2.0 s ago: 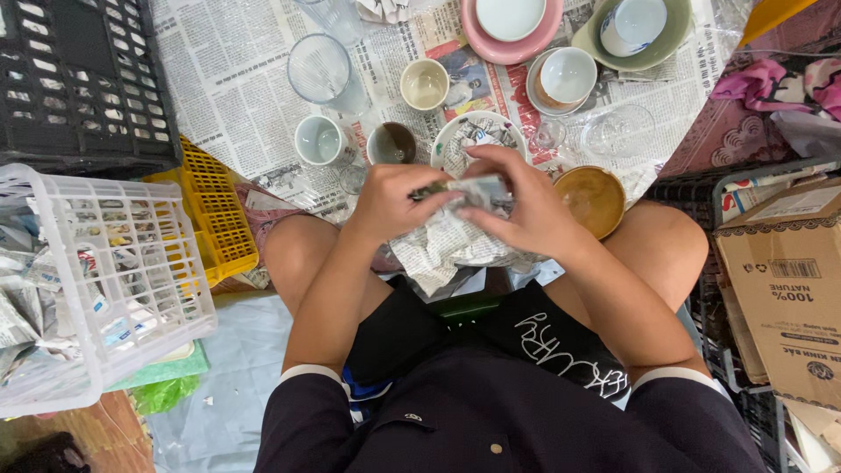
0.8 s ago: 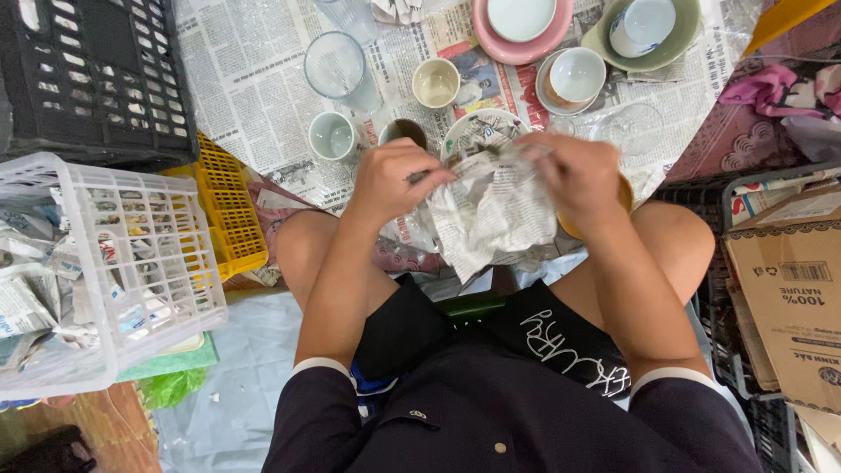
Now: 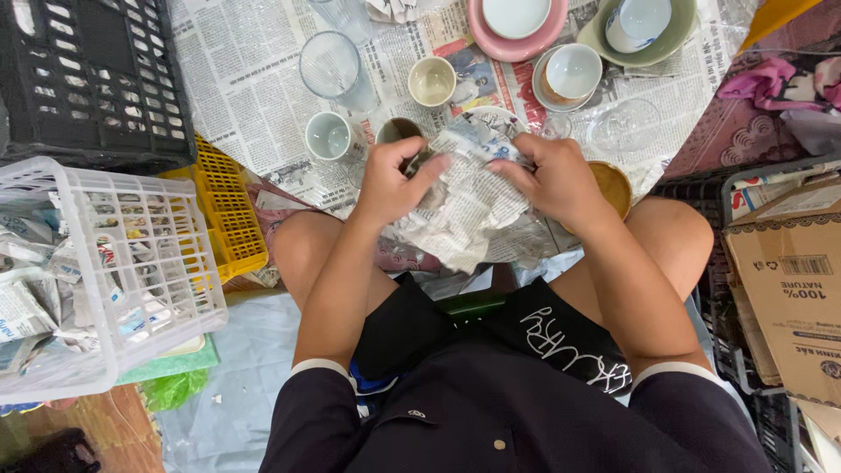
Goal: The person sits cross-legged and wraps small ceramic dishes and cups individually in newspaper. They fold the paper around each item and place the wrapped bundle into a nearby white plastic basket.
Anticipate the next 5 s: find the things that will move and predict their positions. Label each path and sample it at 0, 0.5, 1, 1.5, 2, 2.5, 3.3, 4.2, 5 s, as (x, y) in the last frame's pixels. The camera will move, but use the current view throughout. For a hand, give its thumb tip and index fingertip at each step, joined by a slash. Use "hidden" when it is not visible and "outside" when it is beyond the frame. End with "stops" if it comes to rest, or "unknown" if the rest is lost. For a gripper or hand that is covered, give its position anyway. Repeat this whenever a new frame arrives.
newspaper sheet with red lettering: (463, 194) (470, 188) (464, 161) (484, 174) (474, 184) (468, 172) (469, 164) (475, 159) (475, 173)
left hand: (447, 163)/(433, 165) (450, 170)/(439, 165) (441, 152)/(438, 147) (411, 174)/(436, 152) (407, 172)/(421, 177) (424, 146)/(427, 125) (446, 151)/(437, 147) (447, 159)/(454, 150) (433, 161)/(451, 164)
right hand: (490, 169)/(516, 164) (512, 149)/(517, 137) (490, 173)/(488, 145) (513, 159)/(510, 138) (554, 164)/(514, 164) (507, 158)/(504, 148) (482, 205)/(529, 93) (503, 144)/(502, 142) (524, 153)/(500, 158)

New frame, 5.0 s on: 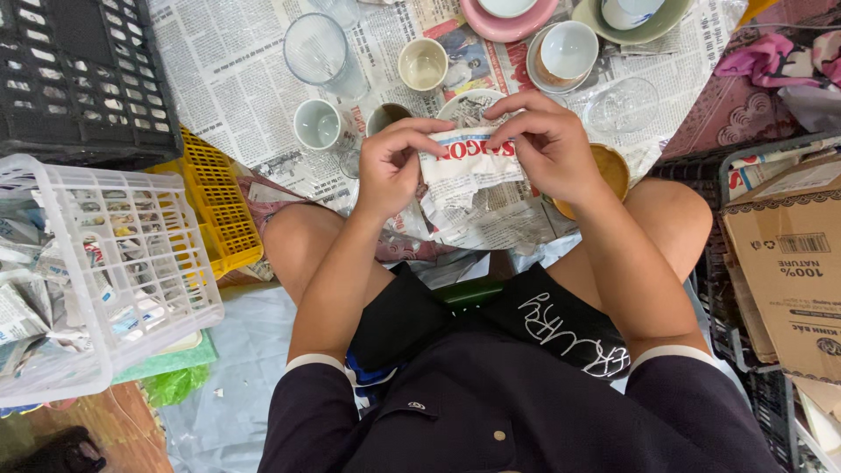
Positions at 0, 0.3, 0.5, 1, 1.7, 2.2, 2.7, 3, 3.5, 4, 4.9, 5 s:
newspaper sheet with red lettering: (468, 160) (469, 159) (467, 162) (461, 160) (469, 143) (465, 154) (473, 161) (467, 156) (477, 164) (484, 160) (455, 145) (455, 144)
left hand: (425, 150)/(443, 152) (417, 156)/(442, 162) (428, 169)/(448, 155) (453, 156)/(454, 136) (438, 156)/(452, 138) (418, 158)/(441, 164) (459, 170)/(456, 154) (459, 169)/(457, 158) (464, 184)/(460, 156) (474, 181)/(485, 166) (457, 159)/(449, 139) (457, 156)/(451, 140)
right hand: (518, 139)/(493, 144) (519, 145)/(496, 152) (493, 152)/(498, 145) (478, 157)/(483, 139) (497, 140)/(488, 128) (518, 161)/(492, 160) (479, 166)/(500, 130) (478, 158)/(482, 144) (478, 177)/(473, 144) (470, 198)/(470, 125) (471, 160)/(483, 165) (469, 160)/(486, 163)

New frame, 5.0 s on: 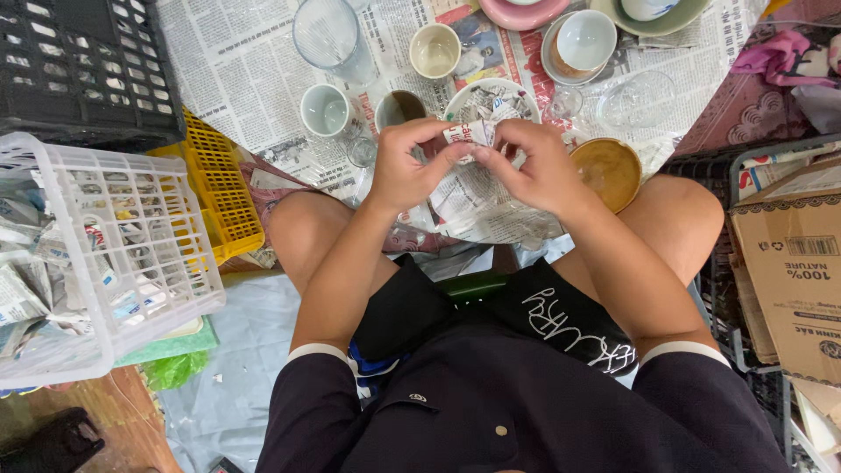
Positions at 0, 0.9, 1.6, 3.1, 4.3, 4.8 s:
newspaper sheet with red lettering: (468, 135) (480, 154) (481, 143) (39, 239) stops
newspaper sheet with blue lettering: (491, 105) (491, 105) (491, 105) (491, 105) (495, 130) (484, 127)
left hand: (467, 148)/(462, 132) (474, 158)/(472, 140) (472, 173)/(469, 137) (209, 374)/(163, 360) (478, 170)/(476, 160) (462, 168)/(475, 147)
right hand: (479, 153)/(495, 157) (493, 137)/(505, 153) (490, 141)/(500, 160) (332, 428)/(292, 417) (511, 135)/(523, 88) (516, 134)/(534, 84)

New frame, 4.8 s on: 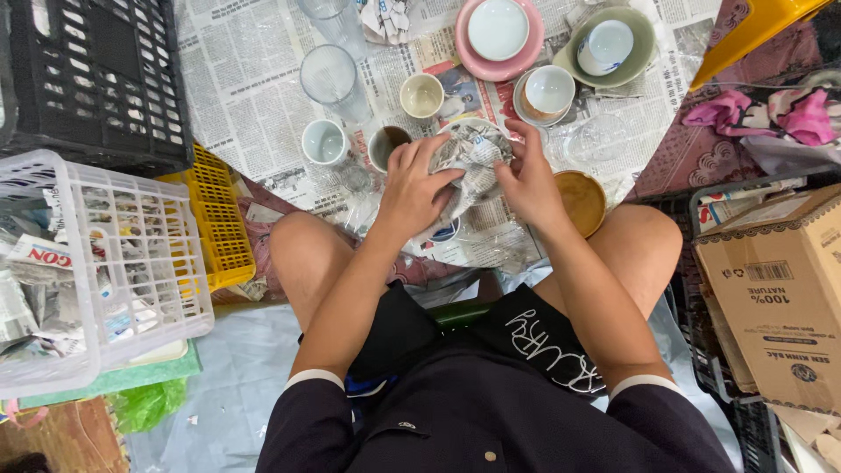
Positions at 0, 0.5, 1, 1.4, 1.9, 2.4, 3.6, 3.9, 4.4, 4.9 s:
newspaper sheet with blue lettering: (470, 160) (475, 156) (521, 115) (579, 97) (616, 103) (547, 131) (480, 203) (468, 190) (471, 180) (498, 204)
left hand: (447, 193)/(458, 174) (446, 181)/(457, 177) (444, 182)/(458, 178) (445, 182)/(456, 175) (446, 187)/(461, 180) (462, 194)/(458, 193) (437, 184)/(433, 137) (460, 200)/(456, 150) (447, 194)/(448, 149) (426, 170)/(421, 140)
right hand: (495, 165)/(509, 122) (506, 153)/(514, 126) (557, 127)/(572, 105) (642, 113)/(669, 96) (697, 113)/(718, 88) (612, 122)/(629, 100) (515, 176)/(527, 152) (481, 214)/(482, 165) (473, 206)/(489, 152) (534, 158)/(534, 142)

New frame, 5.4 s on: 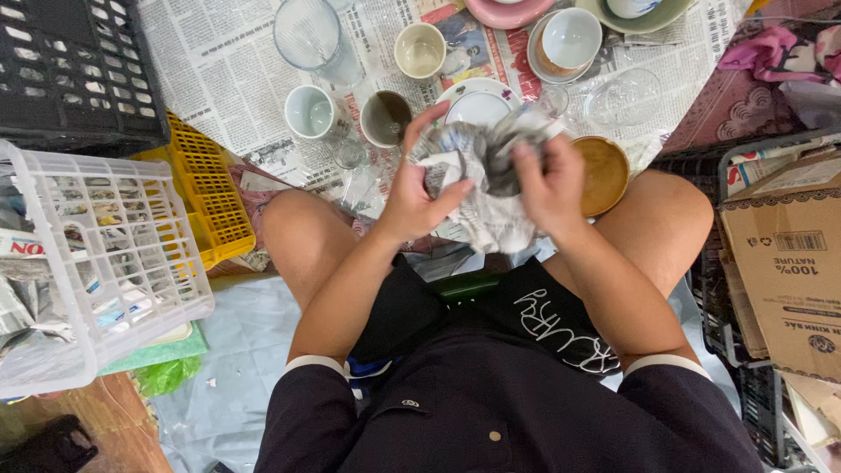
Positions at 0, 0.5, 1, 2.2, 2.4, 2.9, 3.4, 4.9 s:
newspaper sheet with blue lettering: (486, 173) (494, 140) (500, 126) (477, 125) (472, 147) (489, 139) (475, 148) (477, 128)
left hand: (465, 182)/(441, 105) (447, 158)/(409, 97) (418, 132)/(424, 133) (391, 122)/(404, 133) (402, 131)/(403, 124) (415, 138)/(415, 140) (400, 133)/(397, 116) (365, 106)/(366, 92)
right hand: (519, 146)/(517, 138) (545, 119)/(545, 127) (599, 95)/(599, 94) (567, 107)/(571, 103) (552, 118)/(556, 116) (599, 97)/(605, 73) (562, 112)/(560, 93) (555, 122)/(615, 73)

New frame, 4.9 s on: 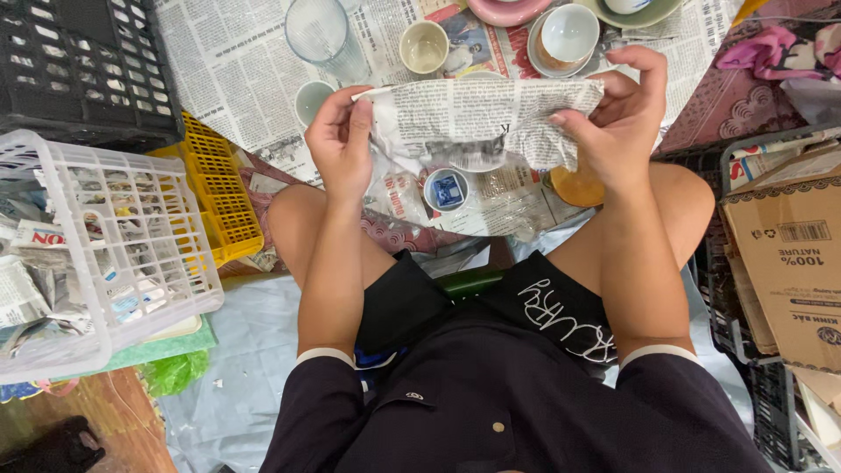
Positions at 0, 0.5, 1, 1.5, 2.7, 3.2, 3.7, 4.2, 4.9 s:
newspaper sheet with blue lettering: (476, 121) (483, 130) (472, 124) (474, 129) (485, 191) (513, 176) (469, 204) (466, 127) (449, 118)
left hand: (366, 101)/(366, 88) (401, 124)/(403, 114) (390, 128)/(382, 91) (394, 126)/(384, 106) (461, 164)/(455, 156) (453, 174)/(446, 161) (460, 167)/(458, 158) (433, 123)/(434, 117) (445, 147)/(445, 133)
right hand: (553, 114)/(613, 63) (566, 114)/(584, 63) (532, 128)/(539, 109) (555, 108)/(568, 99) (530, 122)/(522, 119) (584, 98)/(573, 100) (501, 155)/(508, 138) (488, 155)/(529, 72) (490, 153)/(487, 134)

